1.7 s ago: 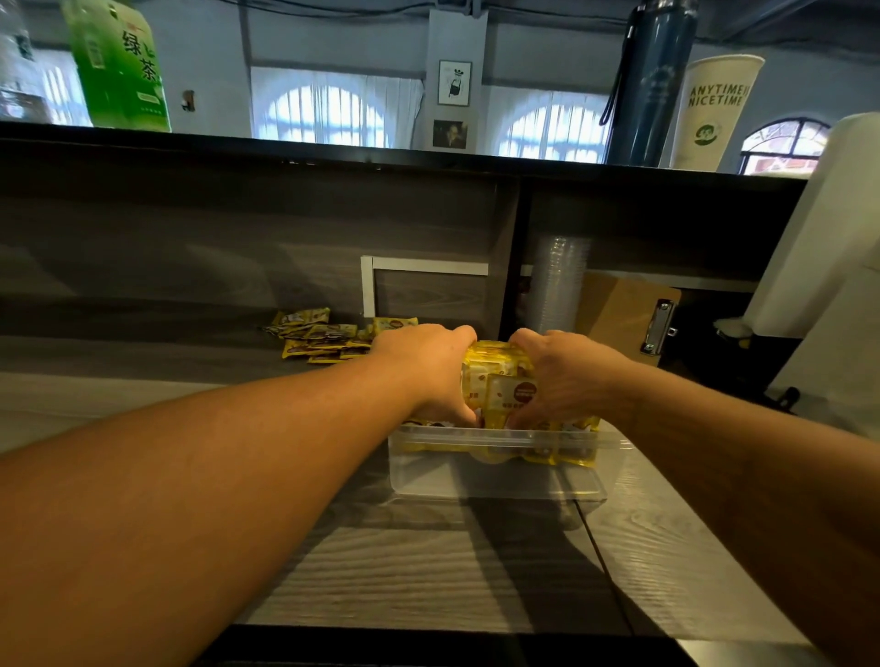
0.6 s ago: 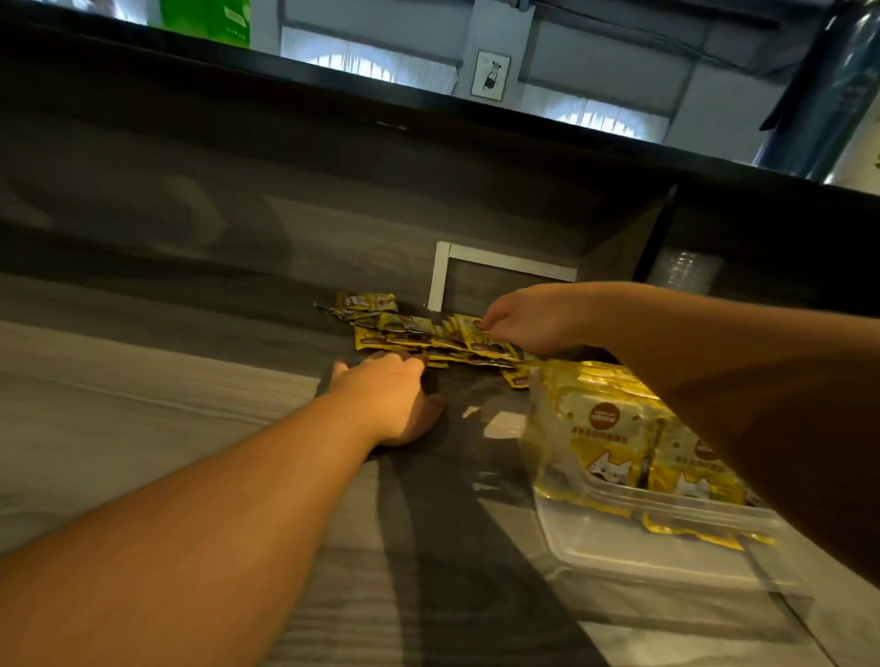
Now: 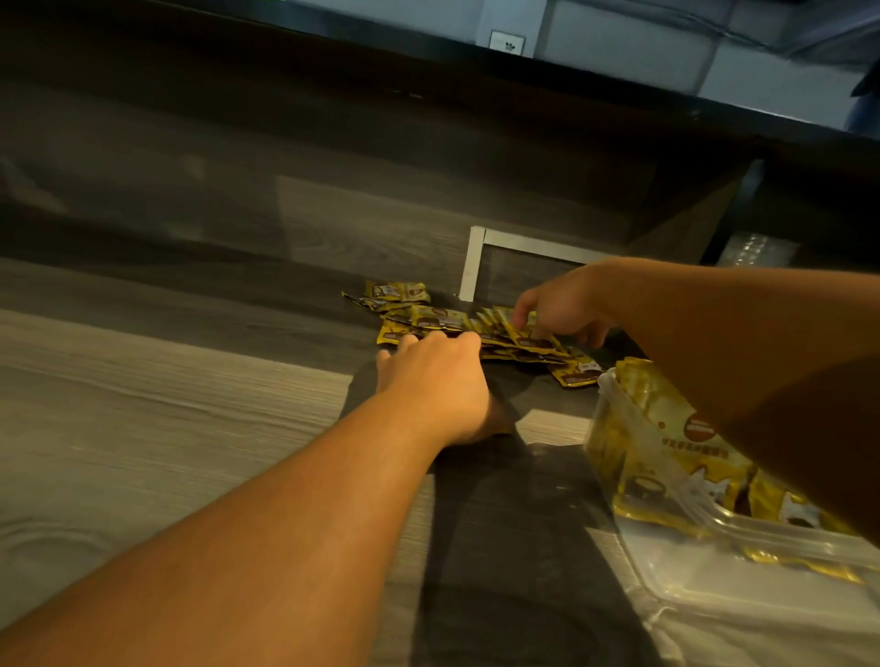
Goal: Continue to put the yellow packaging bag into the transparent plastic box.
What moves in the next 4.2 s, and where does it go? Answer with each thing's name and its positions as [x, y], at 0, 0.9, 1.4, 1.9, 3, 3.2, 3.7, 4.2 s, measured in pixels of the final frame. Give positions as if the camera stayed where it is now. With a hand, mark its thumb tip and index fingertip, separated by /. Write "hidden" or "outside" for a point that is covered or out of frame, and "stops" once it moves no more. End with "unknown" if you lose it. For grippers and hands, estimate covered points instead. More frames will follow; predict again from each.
yellow snack packet: hidden [513, 352] [809, 342] [815, 489] [767, 470] [768, 470] [756, 503] [756, 503]
yellow snack packet: [516, 327] [549, 282] [869, 301] outside [820, 491] [821, 487] [873, 542] [873, 542]
left hand: [481, 389]/[469, 350] [484, 318]/[482, 286] [721, 309]/[773, 235] [796, 451]/[825, 415] [756, 504]/[765, 365] [753, 499]/[768, 368] [607, 314]/[588, 287] [512, 390]/[485, 352]
right hand: [545, 328]/[524, 330] [546, 292]/[554, 286] [804, 324]/[858, 197] outside [778, 501]/[736, 362] [782, 504]/[741, 367] [770, 481]/[712, 338] [564, 349]/[548, 317]

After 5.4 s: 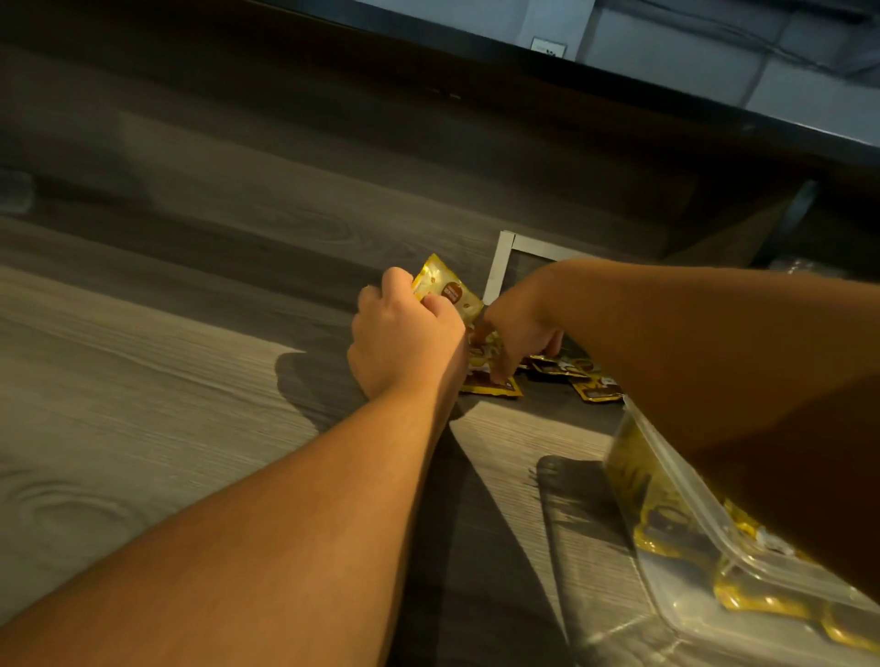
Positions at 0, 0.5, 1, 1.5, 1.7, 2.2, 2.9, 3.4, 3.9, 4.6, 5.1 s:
yellow snack packet: [450, 296] [462, 279] [763, 303] [859, 493] [818, 511] [771, 558] [742, 504] [709, 508] [633, 557] stops
yellow snack packet: [488, 371] [501, 335] [859, 298] outside outside outside [813, 527] [789, 534] [760, 595] stops
yellow snack packet: hidden hidden hidden hidden hidden hidden hidden hidden hidden [468, 330] [499, 383]
yellow snack packet: hidden hidden hidden hidden hidden hidden hidden hidden hidden [610, 384] [632, 400]
left hand: [425, 288]/[414, 286] [447, 275]/[438, 230] [688, 294]/[713, 224] [827, 449]/[866, 421] [813, 483]/[816, 436] [792, 607]/[816, 389] [754, 540]/[788, 392] [693, 553]/[756, 373] [546, 308]/[537, 282] [493, 366]/[463, 360] [501, 402]/[482, 353]
right hand: [494, 376]/[484, 343] [501, 337]/[496, 314] [821, 325]/[859, 238] outside outside [872, 540]/[853, 467] [802, 549]/[764, 385] [773, 582]/[739, 381] [750, 435]/[673, 363] [643, 388]/[610, 374] [635, 419]/[624, 367]

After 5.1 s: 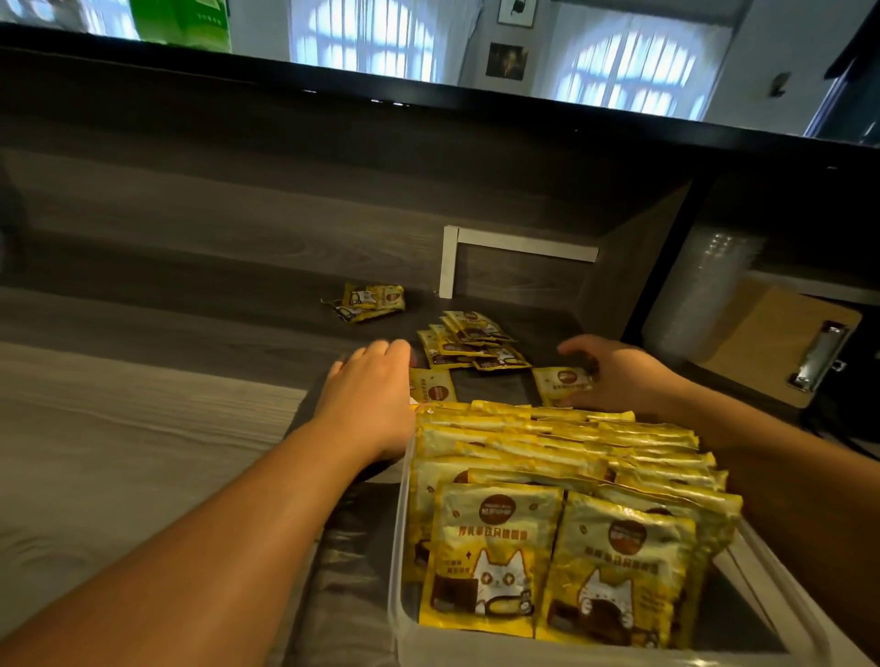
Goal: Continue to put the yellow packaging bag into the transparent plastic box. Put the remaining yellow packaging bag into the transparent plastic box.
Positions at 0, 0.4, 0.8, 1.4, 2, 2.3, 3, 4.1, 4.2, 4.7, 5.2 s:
yellow snack packet: [430, 389] [432, 368] [436, 323] [570, 589] [535, 604] [518, 589] [532, 539] [509, 552] stops
yellow snack packet: [562, 386] [593, 364] [684, 328] [798, 481] [639, 579] [629, 594] [606, 552] [642, 574] stops
yellow snack packet: hidden hidden [401, 519] [401, 519] [401, 519] [401, 519] [401, 519] [361, 379] [360, 374] [348, 351] [347, 349]
yellow snack packet: hidden hidden hidden hidden hidden hidden hidden hidden hidden [464, 337] [473, 313]
left hand: [432, 407]/[415, 363] [444, 378]/[423, 335] [426, 277]/[409, 249] [584, 546]/[570, 522] [568, 589]/[578, 482] [521, 639]/[568, 389] [521, 554]/[572, 397] [361, 392]/[350, 320] [355, 372]/[350, 327] [361, 355]/[348, 342] [358, 358]/[338, 290]
right hand: [563, 405]/[556, 354] [586, 365]/[582, 327] [683, 310]/[703, 277] [778, 452]/[825, 418] [620, 557]/[601, 475] [617, 596]/[567, 403] [604, 547]/[569, 415] [472, 329]/[470, 328] [478, 337]/[465, 326] [464, 338]/[453, 330] [473, 318]/[467, 274]

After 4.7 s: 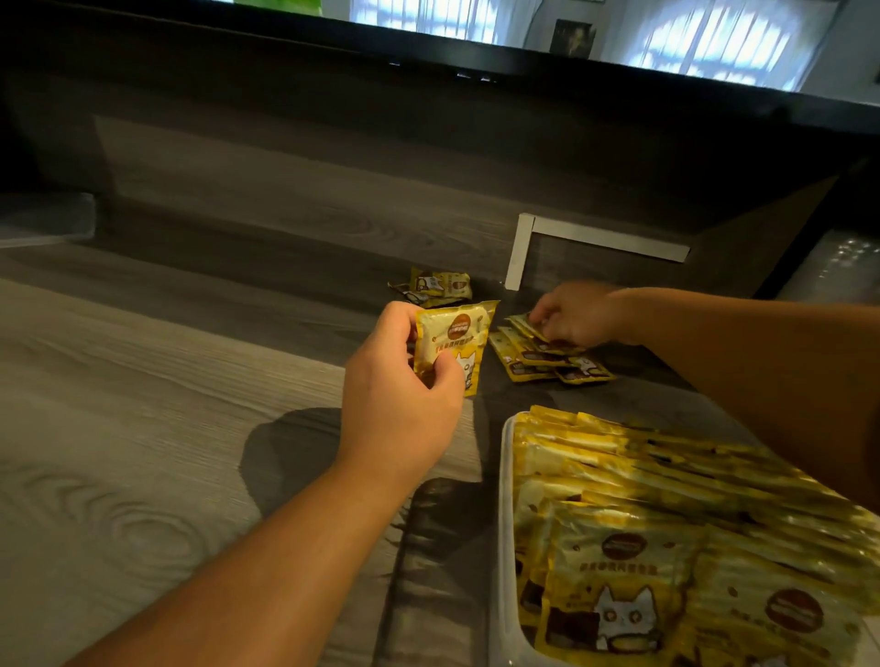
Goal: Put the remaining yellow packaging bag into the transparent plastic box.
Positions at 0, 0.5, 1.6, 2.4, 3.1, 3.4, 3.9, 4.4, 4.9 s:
yellow snack packet: [451, 347] [453, 345] outside outside [706, 627] [705, 611] stops
yellow snack packet: [539, 334] [553, 311] outside outside [792, 652] [819, 661] stops
yellow snack packet: hidden hidden hidden hidden hidden hidden hidden [542, 348] [589, 359]
left hand: [447, 349]/[438, 334] [447, 352]/[435, 279] [782, 605]/[811, 585] [760, 642]/[763, 502] [738, 649]/[742, 430] [562, 331]/[578, 328] [538, 384]/[531, 371] [536, 374]/[517, 379] [531, 382]/[521, 344]
right hand: [541, 336]/[527, 326] [554, 316]/[548, 268] outside outside/[791, 485] outside/[723, 401] [717, 378]/[668, 339] [603, 377]/[555, 353] [558, 351]/[541, 354] [580, 364]/[561, 321]

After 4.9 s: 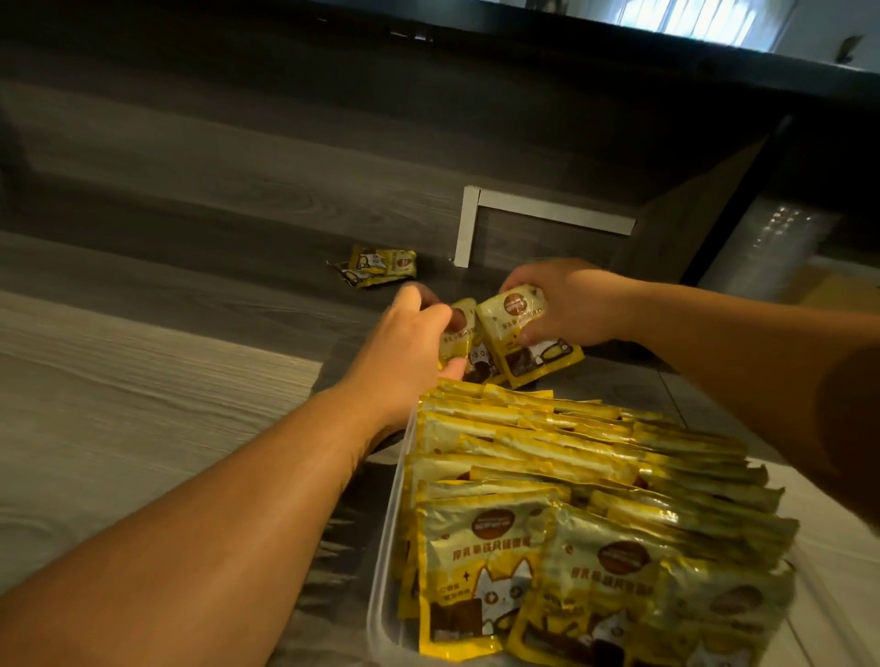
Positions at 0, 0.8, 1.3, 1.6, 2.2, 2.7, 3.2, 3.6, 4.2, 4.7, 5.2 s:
yellow snack packet: [465, 341] [521, 327] [517, 596] [510, 598] [496, 572] [496, 572] [496, 572] [496, 572] [496, 572] [496, 572] hidden
yellow snack packet: [529, 334] [767, 318] [813, 482] [669, 571] [627, 610] [627, 610] [627, 610] [627, 610] [627, 610] [627, 610] hidden
yellow snack packet: hidden hidden hidden hidden hidden [461, 343] [451, 343] [443, 343] [452, 326] [618, 351] [602, 633]
yellow snack packet: hidden hidden hidden hidden hidden [507, 347] [507, 347] [503, 346] [618, 353] outside outside
left hand: [464, 359]/[455, 321] [499, 282]/[538, 252] [581, 587]/[588, 539] [583, 580]/[562, 528] [515, 344]/[517, 355] [456, 363]/[460, 319] [446, 367]/[444, 314] [427, 324]/[420, 277] [428, 289]/[430, 274] [556, 328]/[649, 244] [605, 611]/[660, 601]
right hand: [515, 340]/[496, 295] [836, 314]/outside outside [742, 607]/[751, 543] [672, 489]/[661, 497] [610, 330]/[585, 341] [537, 353]/[502, 315] [525, 361]/[501, 352] [620, 380]/[612, 309] outside outside

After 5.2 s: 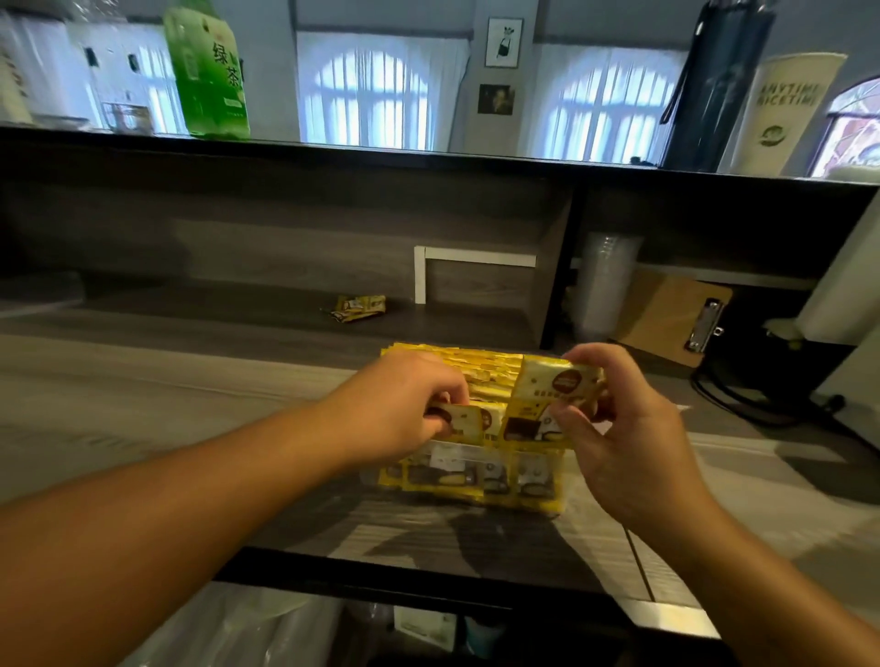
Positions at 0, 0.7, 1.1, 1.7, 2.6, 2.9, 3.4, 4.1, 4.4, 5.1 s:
yellow snack packet: [461, 443] [447, 448] [442, 462] [439, 449] stops
yellow snack packet: [550, 402] [522, 458] [513, 475] [519, 464] stops
yellow snack packet: hidden hidden hidden hidden hidden [340, 305] [357, 312] [313, 391] [314, 388] [392, 343]
yellow snack packet: [360, 305] [360, 305] [360, 305] [360, 305] [360, 305] [360, 305] [360, 305] [372, 392] [354, 345] [507, 291]
left hand: [456, 426]/[476, 412] [440, 454]/[480, 341] [447, 482]/[487, 354] [479, 439]/[480, 410] [407, 376]/[426, 385] [322, 344]/[340, 337] [366, 335]/[355, 323] [310, 395]/[309, 360] [303, 376]/[295, 362] [383, 340]/[386, 297]
right hand: [552, 407]/[560, 364] [518, 455]/[485, 335] [502, 469]/[478, 355] [495, 416]/[484, 397] [447, 403]/[421, 386] [402, 324]/[392, 321] [402, 323]/[392, 316] [350, 392]/[334, 346] [339, 346]/[330, 317] [506, 266]/[500, 251]

